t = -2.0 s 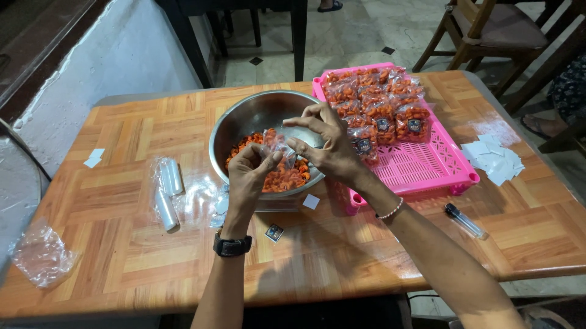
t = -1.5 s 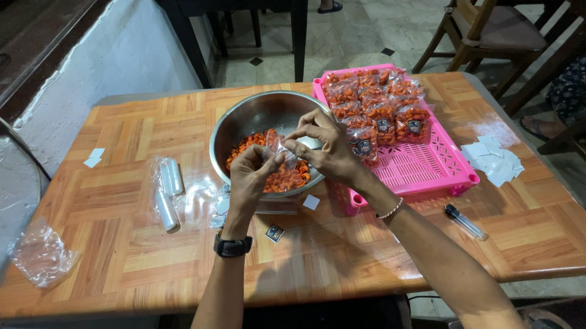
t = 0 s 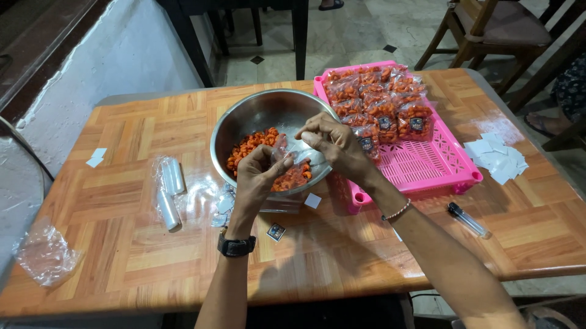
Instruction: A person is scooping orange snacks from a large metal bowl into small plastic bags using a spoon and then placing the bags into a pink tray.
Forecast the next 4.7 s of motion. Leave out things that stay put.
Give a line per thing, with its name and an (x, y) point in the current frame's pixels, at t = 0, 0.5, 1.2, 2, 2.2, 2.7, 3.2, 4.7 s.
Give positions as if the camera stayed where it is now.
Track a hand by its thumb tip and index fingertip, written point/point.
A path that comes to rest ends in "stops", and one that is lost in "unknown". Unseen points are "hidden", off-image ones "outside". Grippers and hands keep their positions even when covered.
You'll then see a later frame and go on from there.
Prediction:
small clear plastic bag: (285, 168) (286, 173) (287, 184) (286, 171) (287, 171) (287, 174) (292, 185) (299, 177)
left hand: (297, 157)/(289, 160) (296, 155)/(291, 159) (287, 151)/(293, 160) (293, 154)/(287, 159) (292, 155)/(287, 159) (293, 153)/(291, 155) (289, 157)/(292, 155) (312, 181)/(313, 153)
right hand: (301, 137)/(296, 138) (297, 147)/(297, 142) (294, 148)/(293, 150) (300, 146)/(296, 131) (296, 150)/(294, 137) (295, 150)/(296, 149) (296, 155)/(298, 157) (308, 158)/(313, 157)

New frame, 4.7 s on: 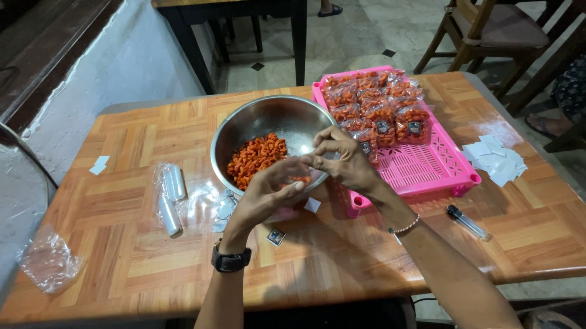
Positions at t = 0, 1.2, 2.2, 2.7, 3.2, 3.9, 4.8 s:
small clear plastic bag: (296, 182) (294, 178) (297, 178) (296, 181) (295, 183) (296, 181) (287, 172)
left hand: (308, 186)/(309, 158) (308, 177)/(301, 177) (306, 183)/(302, 182) (314, 189)/(310, 186) (311, 191)/(304, 191) (310, 190)/(305, 191) (301, 183)/(298, 181)
right hand: (304, 163)/(310, 162) (320, 153)/(325, 169) (303, 162)/(306, 165) (316, 175)/(315, 170) (312, 192)/(291, 164) (300, 173)/(304, 174) (327, 121)/(317, 127)

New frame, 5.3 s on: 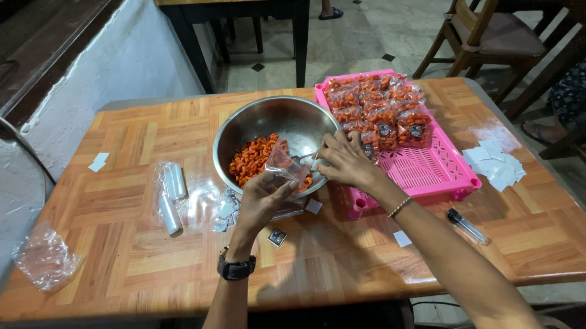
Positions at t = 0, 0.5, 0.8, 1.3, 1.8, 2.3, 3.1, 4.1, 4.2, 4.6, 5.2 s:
small clear plastic bag: (286, 167) (286, 168) (287, 168) (285, 168) (285, 168) (286, 168) (285, 165) (279, 158) (279, 158) (279, 157) (284, 157)
black spoon with ring handle: (312, 154) (313, 156) (314, 157) (313, 157) (312, 157) (311, 161) (316, 158) (331, 112) (335, 107) (333, 118) (329, 129)
left hand: (304, 184)/(298, 179) (302, 184)/(298, 181) (302, 182)/(298, 180) (302, 181)/(297, 178) (300, 181)/(295, 180) (303, 183)/(299, 181) (302, 180)/(297, 178) (298, 171)/(295, 169) stops
right hand: (319, 167)/(323, 161) (321, 163)/(320, 154) (319, 162)/(318, 154) (317, 161)/(314, 158) (316, 162)/(314, 154) (314, 167)/(311, 160) (310, 165)/(307, 160) (351, 119)/(341, 113) (353, 115)/(342, 108) (351, 121)/(338, 114) (344, 131)/(328, 129)

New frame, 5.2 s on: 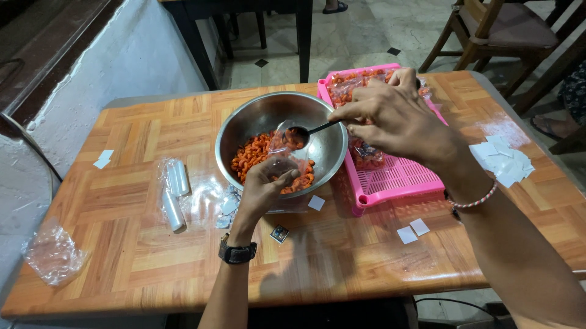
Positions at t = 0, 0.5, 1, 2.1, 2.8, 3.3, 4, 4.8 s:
small clear plastic bag: (285, 154) (283, 157) (292, 156) (292, 165) (297, 155) (295, 149) (295, 151) (287, 146)
black spoon with ring handle: (330, 124) (312, 129) (312, 133) (315, 150) (318, 135) (317, 125) (316, 126) (349, 81)
left hand: (300, 171)/(299, 169) (298, 175)/(295, 156) (300, 172)/(300, 162) (297, 176)/(296, 165) (303, 173)/(300, 162) (305, 180)/(309, 165) (307, 193)/(308, 181) (308, 190)/(306, 171)
right hand: (344, 127)/(329, 125) (341, 132)/(316, 121) (311, 145)/(318, 130) (297, 163)/(332, 147) (306, 149)/(335, 132) (301, 151)/(346, 128) (303, 125)/(364, 128) (356, 87)/(365, 107)

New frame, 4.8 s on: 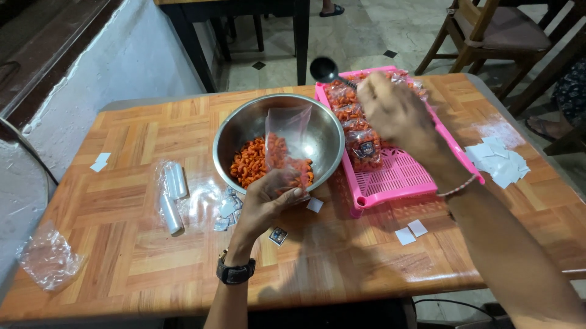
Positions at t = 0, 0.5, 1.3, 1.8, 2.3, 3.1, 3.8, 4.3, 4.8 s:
small clear plastic bag: (287, 148) (280, 141) (273, 138) (272, 138) (271, 137) (276, 138) (290, 137) (291, 135) (300, 145)
black spoon with ring handle: (348, 83) (320, 143) (306, 166) (303, 165) (303, 163) (329, 115) (345, 81) (356, 92) (353, 105)
left hand: (308, 192)/(305, 174) (299, 182)/(296, 165) (298, 177)/(294, 160) (297, 179)/(294, 162) (300, 178)/(297, 162) (297, 173)/(294, 155) (297, 174)/(291, 163) (294, 170)/(286, 159) (293, 174)/(285, 165)
right hand: (355, 89)/(364, 109) (321, 142)/(326, 137) (294, 163)/(306, 159) (298, 160)/(305, 165) (300, 158)/(304, 164) (341, 116)/(338, 121) (357, 76)/(352, 89) (365, 87)/(361, 97) (358, 98)/(363, 113)

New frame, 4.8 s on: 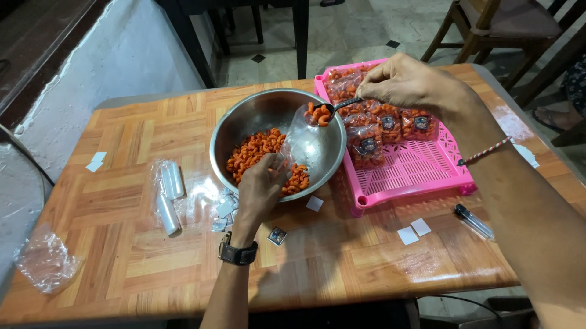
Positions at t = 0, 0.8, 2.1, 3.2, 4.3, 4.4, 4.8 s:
small clear plastic bag: (299, 143) (292, 148) (285, 153) (285, 161) (286, 145) (288, 146) (283, 151)
black spoon with ring handle: (353, 101) (333, 102) (298, 119) (294, 144) (290, 124) stops
left hand: (292, 173)/(284, 164) (293, 173)/(284, 156) (296, 176)/(295, 156) (299, 166)/(292, 177) (299, 176)/(299, 166) (299, 177)/(298, 161) (294, 176)/(299, 168)
right hand: (359, 94)/(363, 110) (338, 93)/(336, 104) (313, 107)/(322, 120) (290, 137)/(311, 128) (290, 123)/(321, 115) (290, 118)/(320, 107) (287, 117)/(318, 111)

